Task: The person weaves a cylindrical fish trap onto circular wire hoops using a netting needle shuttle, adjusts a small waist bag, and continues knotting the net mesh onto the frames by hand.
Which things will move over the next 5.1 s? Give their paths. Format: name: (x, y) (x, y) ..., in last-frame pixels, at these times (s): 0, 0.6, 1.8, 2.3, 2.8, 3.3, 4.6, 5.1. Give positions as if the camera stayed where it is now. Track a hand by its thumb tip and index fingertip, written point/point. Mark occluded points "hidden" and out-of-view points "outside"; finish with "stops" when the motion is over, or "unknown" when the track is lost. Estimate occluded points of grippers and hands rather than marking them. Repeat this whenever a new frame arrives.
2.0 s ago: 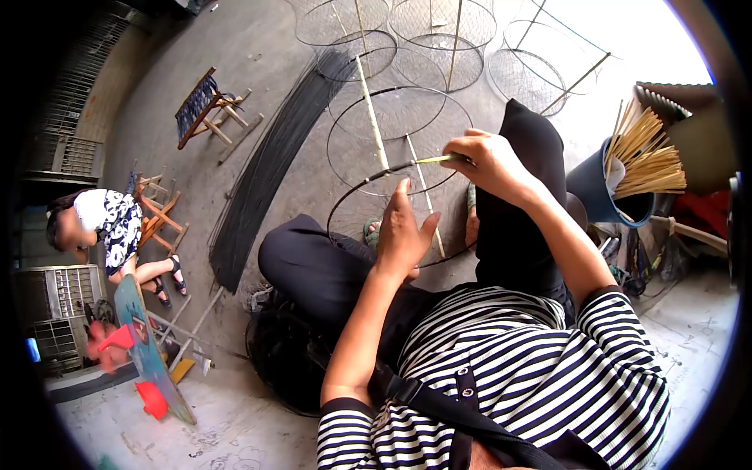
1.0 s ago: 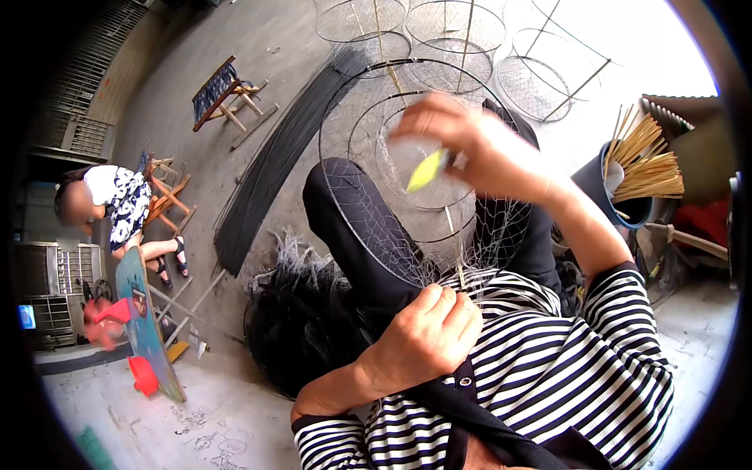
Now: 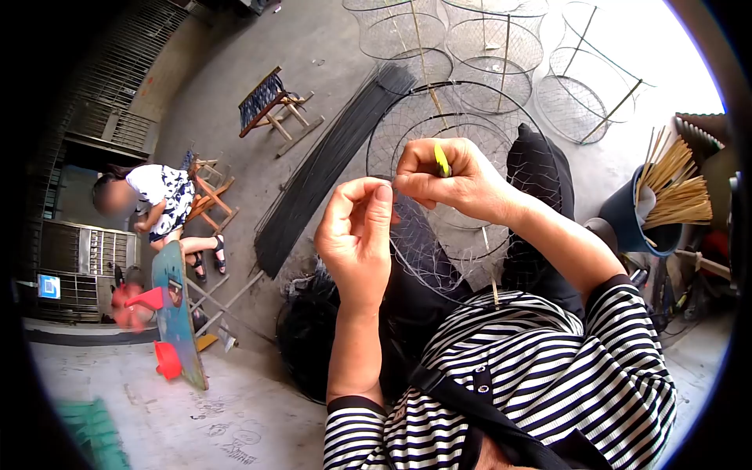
wire hoop fish trap with netting: (461, 188) (466, 195) (545, 194) (526, 195) (510, 197) (502, 193) (444, 178) (437, 176)
yellow netting needle shuttle: (442, 161) (497, 144) (535, 96) (515, 107) (514, 109) (508, 140) (452, 108) (434, 117)
left hand: (385, 189)/(384, 188) (262, 254)/(278, 234) (532, 173)/(504, 126) (441, 128)/(456, 131) (392, 133)/(423, 134) (441, 194)/(452, 189) (475, 298)/(473, 299) (475, 295)/(474, 292)
right hand: (396, 185)/(412, 194) (468, 161)/(435, 150) (498, 113)/(501, 114) (478, 122)/(484, 124) (469, 117)/(479, 128) (477, 144)/(488, 138) (474, 121)/(465, 105) (460, 124)/(441, 111)

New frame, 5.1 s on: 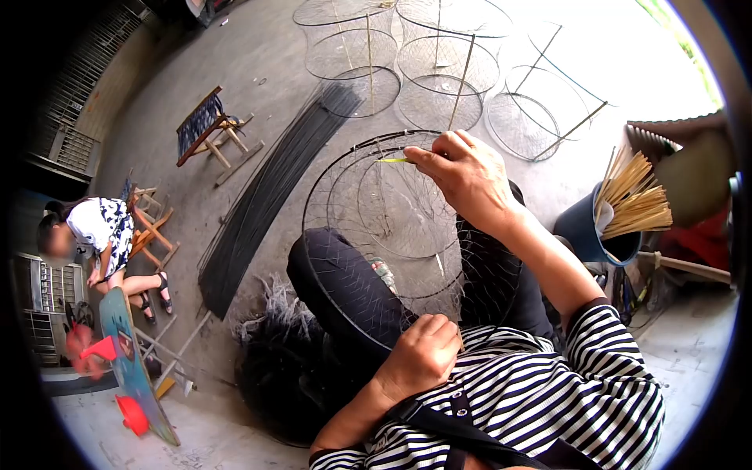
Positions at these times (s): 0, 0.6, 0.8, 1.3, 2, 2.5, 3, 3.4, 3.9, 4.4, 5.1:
wire hoop fish trap with netting: (405, 229) (405, 230) (409, 233) (405, 238) (418, 246) (417, 232) (409, 231) stops
yellow netting needle shuttle: (402, 160) (381, 160) (341, 151) (367, 184) (404, 177) (425, 174) (416, 181) (394, 169) (403, 217) (488, 408) (418, 173)
left hand: (453, 347)/(452, 346) (459, 346)/(457, 344) (452, 328)/(450, 325) (408, 323)/(405, 319) (489, 295)/(491, 294) (444, 348)/(447, 344) (447, 347)/(450, 344) (451, 345)/(454, 343) (395, 320)/(395, 321) (443, 302)/(448, 291) (449, 339)/(447, 339)
right hand: (431, 167)/(411, 152) (399, 171)/(390, 147) (364, 158)/(359, 131) (386, 187)/(359, 144) (615, 227)/(597, 192) (450, 191)/(443, 171) (440, 196)/(430, 175) (414, 190)/(409, 162) (425, 199)/(400, 188) (498, 341)/(483, 331) (454, 184)/(432, 163)

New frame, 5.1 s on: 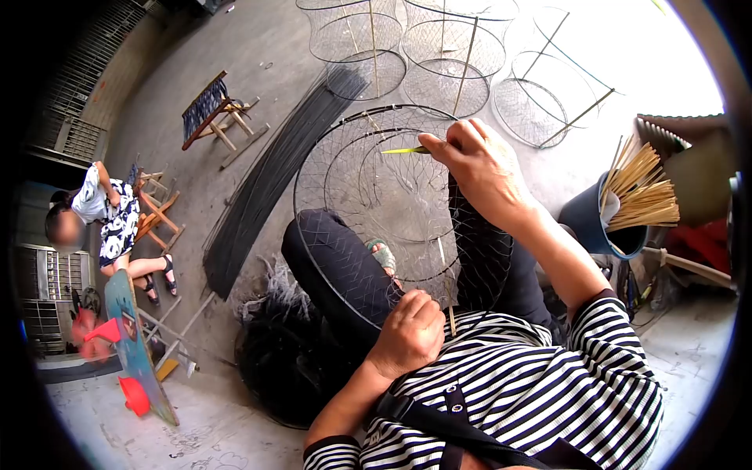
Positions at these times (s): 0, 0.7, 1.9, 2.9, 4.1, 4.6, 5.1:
yellow netting needle shuttle: (411, 150) (386, 154) (605, 204) (408, 200) (340, 172) (410, 271) (683, 173)
left hand: (441, 322)/(440, 321) (446, 324)/(445, 322) (425, 317)/(426, 314) (430, 344)/(429, 344) (448, 339)/(448, 335) (427, 331)/(424, 328) (433, 320)/(436, 316)
right hand: (448, 162)/(425, 140) (401, 163)/(384, 138) (614, 233)/(604, 229) (445, 222)/(423, 195) (368, 204)/(366, 164) (421, 268)/(390, 226) (656, 175)/(643, 166)

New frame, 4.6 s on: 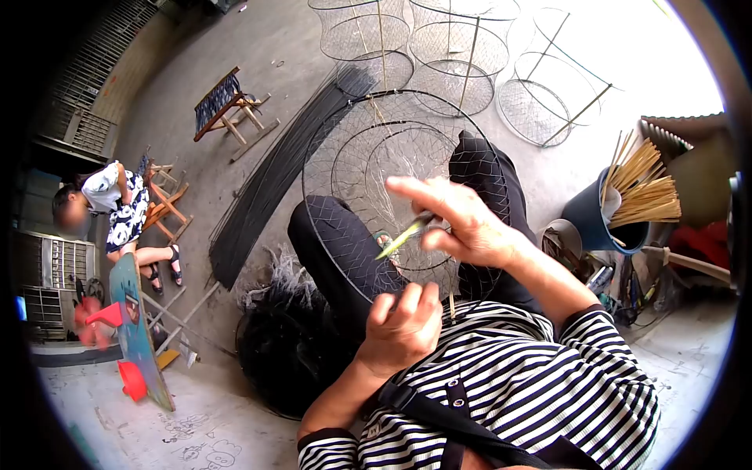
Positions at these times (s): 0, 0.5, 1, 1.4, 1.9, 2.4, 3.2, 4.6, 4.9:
yellow netting needle shuttle: (408, 234) (677, 153) (422, 172) (406, 172) (440, 184) (571, 330) (428, 195) (442, 188) (418, 268)
left hand: (426, 304)/(422, 301) (433, 299)/(436, 293) (428, 306)/(430, 301) (431, 306)/(433, 302) (426, 299)/(427, 292) (447, 260)/(448, 254) (434, 315)/(437, 310) (436, 310)/(438, 303) (440, 316)/(442, 308)
right hand: (419, 233)/(390, 189) (650, 157)/(637, 149) (461, 184)/(435, 165) (429, 179)/(417, 163) (436, 167)/(417, 155) (550, 248)/(536, 243) (460, 205)/(440, 185) (415, 202)/(413, 183) (443, 253)/(413, 211)

